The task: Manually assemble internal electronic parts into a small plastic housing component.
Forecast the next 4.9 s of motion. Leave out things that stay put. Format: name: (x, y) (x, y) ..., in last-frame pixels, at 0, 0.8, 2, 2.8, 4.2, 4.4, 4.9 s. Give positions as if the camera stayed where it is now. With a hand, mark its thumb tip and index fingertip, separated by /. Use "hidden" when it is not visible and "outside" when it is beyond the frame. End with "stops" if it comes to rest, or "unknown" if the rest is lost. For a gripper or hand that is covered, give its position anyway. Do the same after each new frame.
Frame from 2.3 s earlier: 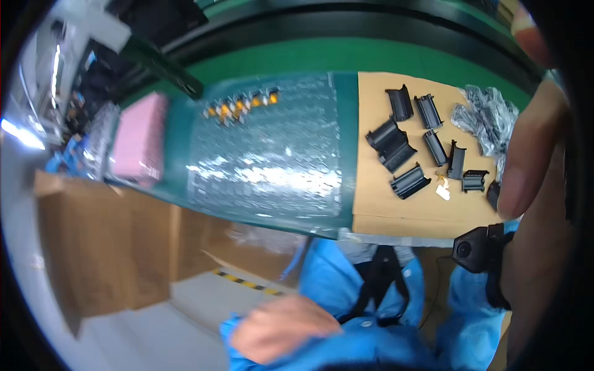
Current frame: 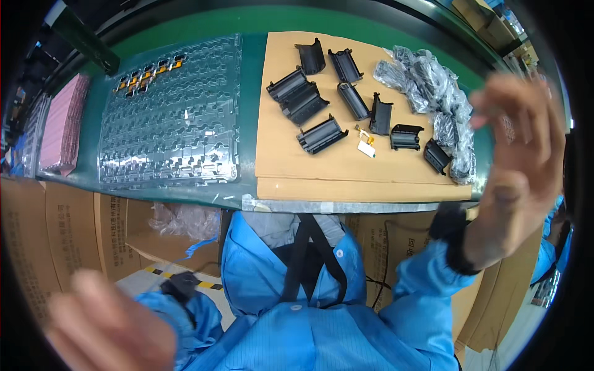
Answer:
black plastic housing: (322, 135) (327, 146) (314, 155) (314, 155) (309, 161) (308, 162) (299, 165)
small display with orange flex cable: (366, 144) (366, 144) (338, 199) (312, 232) (320, 190) (316, 193) (300, 179)
left hand: outside (310, 164)/(309, 150) (321, 204)/(319, 190) (201, 228)/(196, 224) (300, 186)/(299, 164) (294, 184)/(291, 165) (273, 188)/(272, 170)
right hand: (521, 137)/(505, 76) (365, 174)/(373, 159) (340, 193)/(337, 185) (312, 223)/(306, 217) (315, 175)/(313, 172) (309, 179)/(308, 175) (289, 183)/(295, 165)

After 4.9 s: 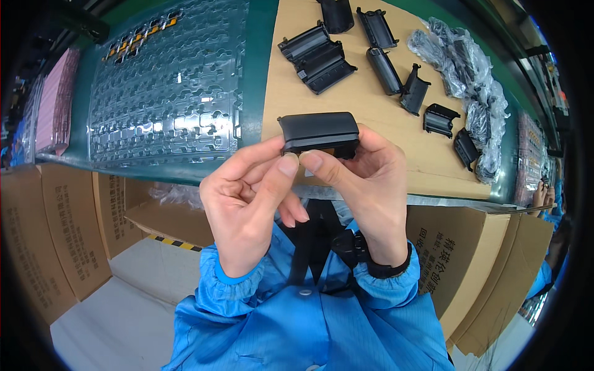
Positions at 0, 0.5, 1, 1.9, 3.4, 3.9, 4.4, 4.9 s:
black plastic housing: (319, 134) (314, 132) (300, 134) (329, 147) (320, 136) (320, 136) (320, 136) (322, 160)
small display with orange flex cable: (321, 154) (320, 155) (300, 161) (328, 167) (333, 165) (328, 159) (321, 153) (314, 172)
left hand: (283, 163)/(283, 138) (277, 169)/(276, 144) (250, 140)/(263, 131) (297, 147)/(289, 140) (317, 163)/(330, 155) (161, 197)/(162, 193) (201, 207)/(191, 187) (296, 153)/(299, 133)
right hand: (305, 158)/(314, 134) (297, 157)/(305, 135) (348, 138)/(320, 142) (341, 181)/(326, 181) (324, 174)/(320, 175) (333, 168)/(327, 175) (334, 171)/(332, 184) (337, 186)/(328, 170)

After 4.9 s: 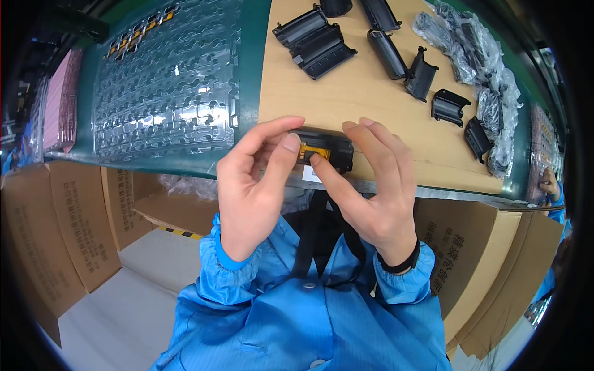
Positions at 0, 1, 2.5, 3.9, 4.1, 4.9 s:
black plastic housing: (322, 149) (313, 147) outside outside stops
small display with orange flex cable: (313, 162) (313, 168) outside outside stops
black plastic housing: (335, 6) (335, 6) (335, 6) (319, 116) (317, 118) (311, 122)
small display with orange flex cable: hidden hidden (83, 50) hidden hidden (195, 250)
left hand: (293, 142)/(297, 121) (287, 164)/(281, 134) (242, 181)/(196, 135) (130, 53)/(116, 60) (130, 50)/(116, 54) (255, 236)/(250, 223)
right hand: (339, 176)/(327, 160) (329, 173)/(337, 162) outside (322, 149)/(304, 120) (327, 162)/(304, 125) (250, 216)/(242, 197)

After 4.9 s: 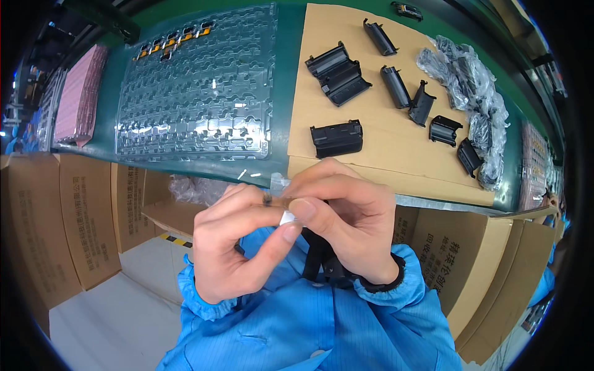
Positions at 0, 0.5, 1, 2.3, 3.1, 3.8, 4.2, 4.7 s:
black plastic housing: (336, 139) (336, 139) (336, 139) (360, 149) (373, 167) (365, 168) (360, 162) (357, 165)
small display with orange flex cable: (287, 214) (294, 196) (339, 202) (376, 195) (367, 199) (363, 186) (352, 187) (354, 187)
left hand: (292, 229)/(289, 217) (290, 215)/(288, 202) (185, 214)/(176, 207) (338, 162)/(342, 149) (345, 192)/(347, 171) (331, 187)/(335, 174) (318, 172)/(328, 156) (329, 161)/(331, 160)
right hand: (296, 208)/(290, 194) (303, 203)/(300, 194) (351, 191)/(348, 184) (384, 188)/(371, 183) (361, 187)/(357, 181) (344, 186)/(361, 170) (359, 175)/(368, 169) (377, 169)/(374, 175)

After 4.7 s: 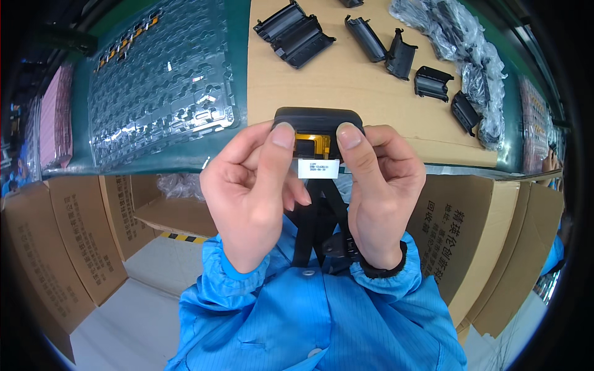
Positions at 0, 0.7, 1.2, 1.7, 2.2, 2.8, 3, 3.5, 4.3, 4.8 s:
black plastic housing: (318, 130) (326, 134) (309, 112) (309, 112) (309, 112) (309, 112) (309, 112) (310, 128) (307, 144) (330, 142)
small display with orange flex cable: (316, 159) (322, 160) (312, 138) (313, 136) (319, 135) (322, 130) (318, 135) (311, 144) (301, 162) (313, 164)
left hand: (283, 131)/(291, 129) (277, 130)/(289, 126) (290, 134)/(279, 125) (293, 146)/(297, 135) (298, 145)/(311, 132) (167, 199)/(160, 188) (203, 185)/(189, 163) (286, 128)/(286, 111) (278, 165)/(280, 138) (292, 170)/(291, 136)
right hand: (348, 132)/(345, 140) (355, 134)/(349, 138) (320, 145)/(308, 155) (315, 145)/(310, 153) (315, 150)/(318, 154) (332, 137)/(330, 146) (336, 142)/(335, 152) (335, 166)/(327, 159) (318, 172)/(327, 158) (333, 166)/(349, 153)

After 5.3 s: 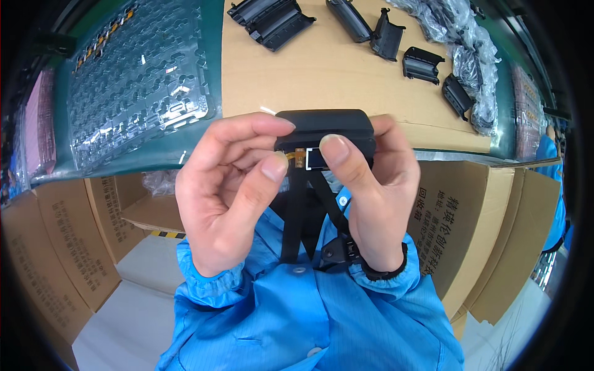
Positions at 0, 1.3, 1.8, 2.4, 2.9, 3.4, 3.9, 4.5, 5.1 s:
black plastic housing: (325, 135) (282, 118) (280, 117) outside outside stops
small display with orange flex cable: (314, 159) (289, 139) (281, 136) outside outside stops
black plastic housing: hidden outside outside outside outside (303, 96) (292, 77) stops
small display with orange flex cable: hidden (97, 49) (97, 49) (97, 49) (112, 63) (140, 88) (203, 139) (228, 122) (323, 139)
left hand: (272, 164)/(271, 120) (285, 149)/(248, 117) (280, 148)/(239, 114) (169, 149)/(145, 112) (102, 55)/(99, 62) (111, 54)/(102, 61) (210, 179)/(217, 167) (227, 149)/(221, 134) (172, 197)/(158, 192)
right hand: (324, 146)/(347, 121) (316, 164)/(315, 146) (305, 152)/(306, 148) outside outside (328, 91)/(338, 93) (224, 140)/(209, 131) (237, 125)/(230, 116) (334, 131)/(328, 128)

